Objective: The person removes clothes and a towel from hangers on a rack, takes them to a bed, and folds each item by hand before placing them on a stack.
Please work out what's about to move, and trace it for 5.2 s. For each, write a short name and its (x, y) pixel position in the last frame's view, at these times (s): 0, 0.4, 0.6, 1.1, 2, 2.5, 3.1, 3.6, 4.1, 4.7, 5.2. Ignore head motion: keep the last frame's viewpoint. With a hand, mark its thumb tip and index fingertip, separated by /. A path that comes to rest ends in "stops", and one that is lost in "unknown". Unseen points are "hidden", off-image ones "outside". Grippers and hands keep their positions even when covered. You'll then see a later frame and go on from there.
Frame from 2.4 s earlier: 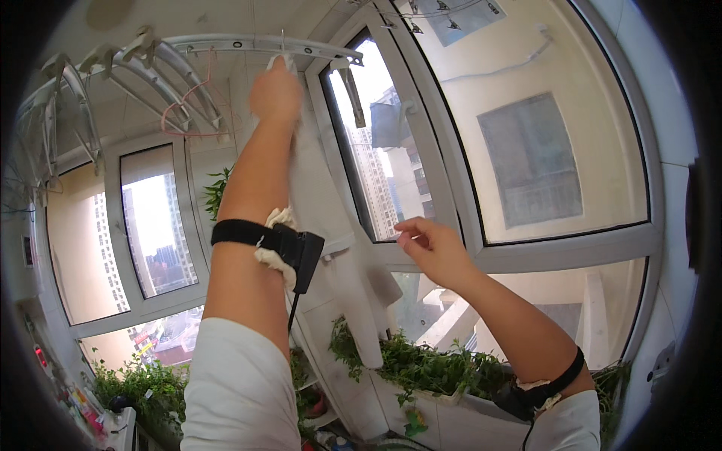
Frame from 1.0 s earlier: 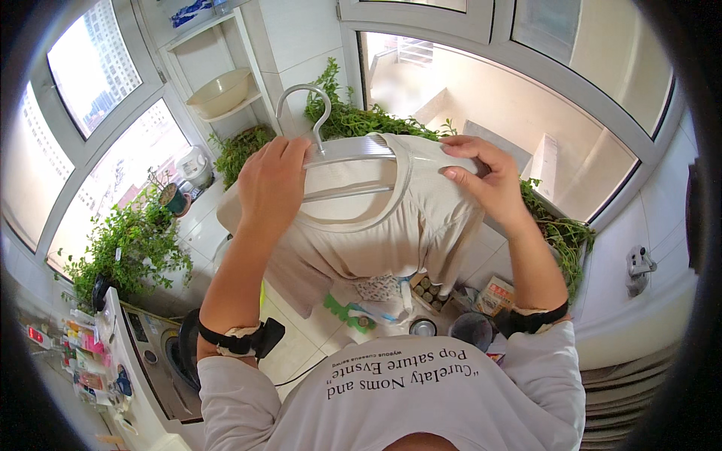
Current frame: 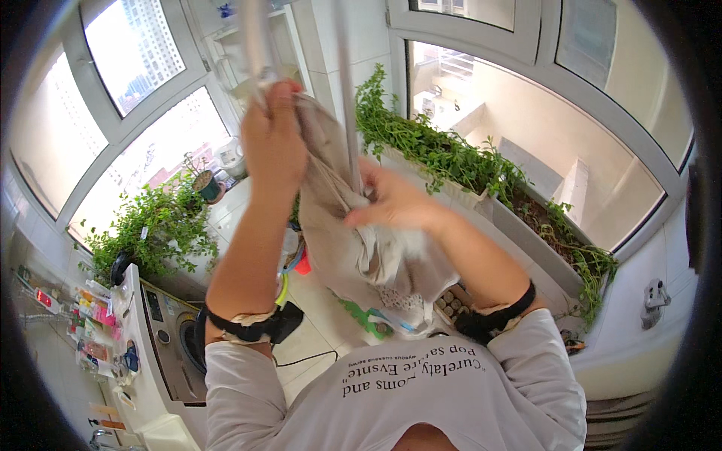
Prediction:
light beige T-shirt: (367, 237) (397, 226) (430, 202) (526, 81) (541, 88) outside outside (459, 276) outside hidden hidden
silver clothes hanger: (288, 85) (180, 121) (166, 130) (351, 175) outside hidden hidden hidden hidden hidden hidden
left hand: (278, 90)/(289, 99) (159, 113)/(171, 110) (154, 119)/(166, 116) (358, 186)/(362, 188) outside (262, 62)/(237, 38) (285, 126)/(269, 106) (460, 279)/(470, 282) outside unknown
right hand: (348, 214)/(343, 165) (383, 188)/(385, 185) (415, 133)/(415, 137) unknown

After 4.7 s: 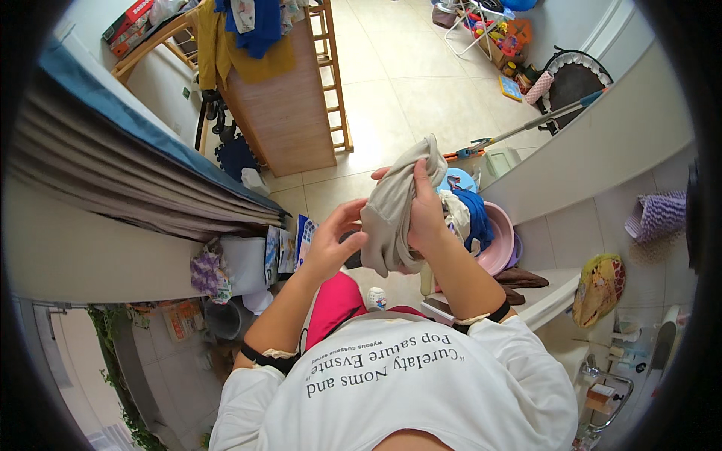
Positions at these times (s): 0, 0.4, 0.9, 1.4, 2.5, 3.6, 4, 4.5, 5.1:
light beige T-shirt: (393, 209) (371, 100) (382, 50) (398, 11) outside outside outside outside outside
left hand: (367, 229)/(367, 203) (311, 76)/(322, 76) (330, 31)/(338, 34) outside outside (368, 5)/(368, 9) (382, 8)/(381, 17) (381, 1)/(380, 8) outside
right hand: (424, 158)/(377, 174) (432, 71)/(420, 73) (442, 50)/(440, 48) (421, 30)/(422, 33) outside outside outside outside outside

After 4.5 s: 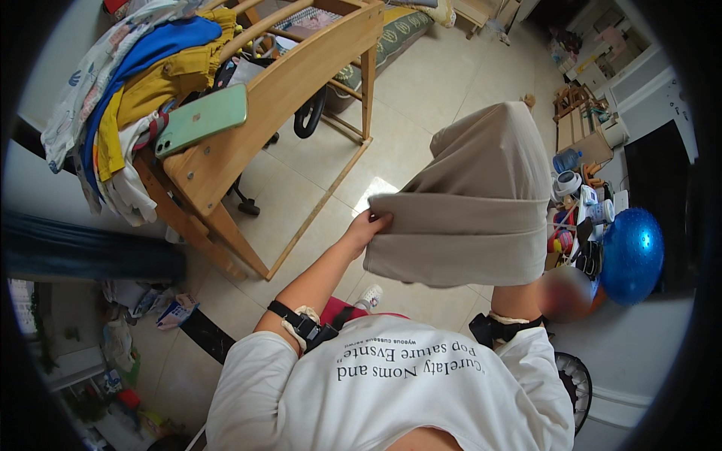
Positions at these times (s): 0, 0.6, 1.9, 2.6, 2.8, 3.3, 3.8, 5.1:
light beige T-shirt: (474, 209) (427, 231) (394, 222) (405, 213) (418, 187) (404, 171) (386, 194) (383, 271)
left hand: (390, 214)/(389, 212) (312, 173)/(342, 183) (348, 206)/(365, 188) (398, 185)/(405, 169) (426, 165)/(431, 151) (464, 145)/(463, 133) (312, 131)/(307, 112) (313, 190)/(338, 198)
right hand: (488, 192)/(487, 172) (452, 239)/(455, 221) (429, 212)/(413, 182) (417, 225)/(394, 214) (425, 242)/(423, 241) (383, 198)/(381, 194) (464, 201)/(452, 199) (453, 233)/(446, 235)

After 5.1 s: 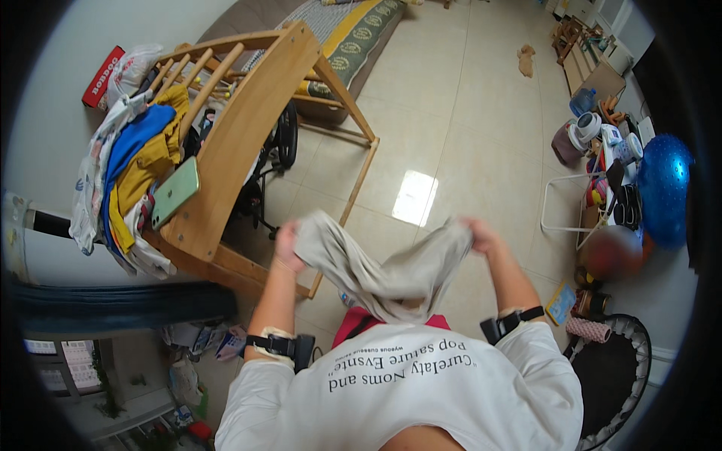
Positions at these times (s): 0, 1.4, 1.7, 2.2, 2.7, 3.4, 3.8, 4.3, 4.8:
light beige T-shirt: (386, 276) (414, 160) (388, 131) (399, 111) (434, 98) (406, 125) (415, 103) (468, 97) (475, 110)
left hand: (297, 216)/(324, 217) (406, 121)/(415, 100) (336, 99)/(348, 86) (375, 117)/(363, 91) (430, 93)/(424, 74) (328, 90)/(319, 95) (293, 76)/(292, 84) (365, 94)/(365, 81) (462, 63)/(453, 52)
right hand: (457, 219)/(450, 223) (462, 121)/(444, 108) (448, 86)/(434, 81) (424, 68)/(411, 60) (458, 74)/(440, 53) (485, 91)/(484, 93) (510, 74)/(504, 70) (518, 26)/(501, 21) (482, 70)/(457, 46)

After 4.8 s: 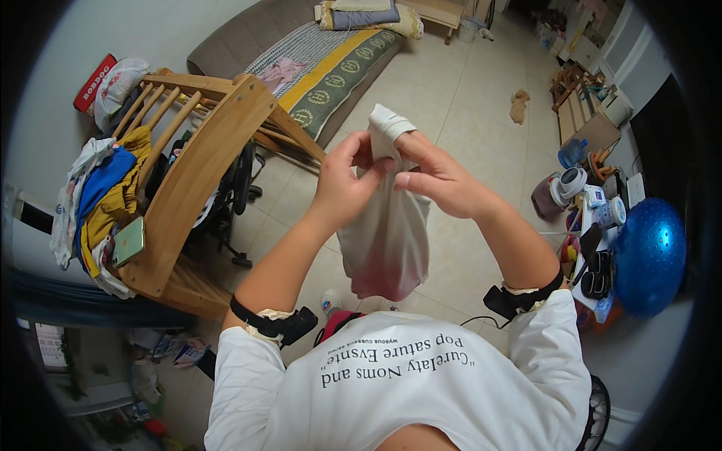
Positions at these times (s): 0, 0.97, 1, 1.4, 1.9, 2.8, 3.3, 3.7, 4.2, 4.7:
light beige T-shirt: (386, 220) (417, 165) (424, 160) (435, 115) (423, 61) (369, 18) (381, 6) outside outside outside
left hand: (386, 160)/(383, 143) (354, 131)/(346, 132) (358, 135)/(350, 136) (379, 102)/(381, 99) (406, 59)/(406, 58) outside (341, 21)/(338, 21) (317, 9)/(319, 9) outside outside
right hand: (399, 178)/(380, 142) (493, 132)/(485, 127) (499, 123)/(492, 117) (491, 63)/(487, 59) (448, 35)/(440, 31) (404, 18)/(405, 19) outside outside outside outside

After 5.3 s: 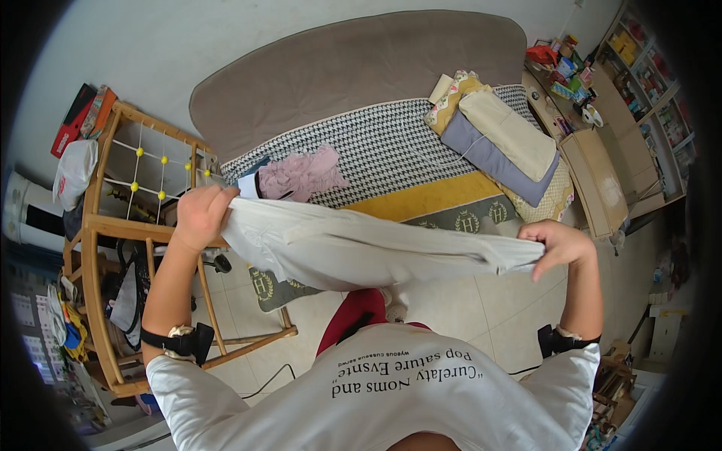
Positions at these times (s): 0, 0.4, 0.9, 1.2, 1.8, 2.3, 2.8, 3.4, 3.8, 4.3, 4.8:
light beige T-shirt: (372, 246) (371, 153) (372, 162) (378, 194) (371, 194) (365, 195) (363, 196) (358, 186) (352, 143) (385, 216) (388, 222)
left hand: (228, 205)/(235, 191) (281, 89)/(283, 86) (318, 168)/(318, 167) (322, 226)/(323, 221) (316, 197)/(310, 198) (296, 201)/(287, 202) (368, 216)/(362, 220) (322, 214)/(324, 215) (320, 183)/(317, 182) (365, 264)/(361, 270) (358, 266)/(356, 270)
right hand: (529, 277)/(524, 253) (476, 109)/(472, 106) (444, 175)/(438, 170) (423, 240)/(425, 228) (406, 165)/(403, 154) (401, 158)/(402, 153) (376, 163)/(382, 163) (412, 143)/(407, 151) (419, 128)/(422, 128) (438, 228)/(444, 228) (438, 238)/(442, 240)

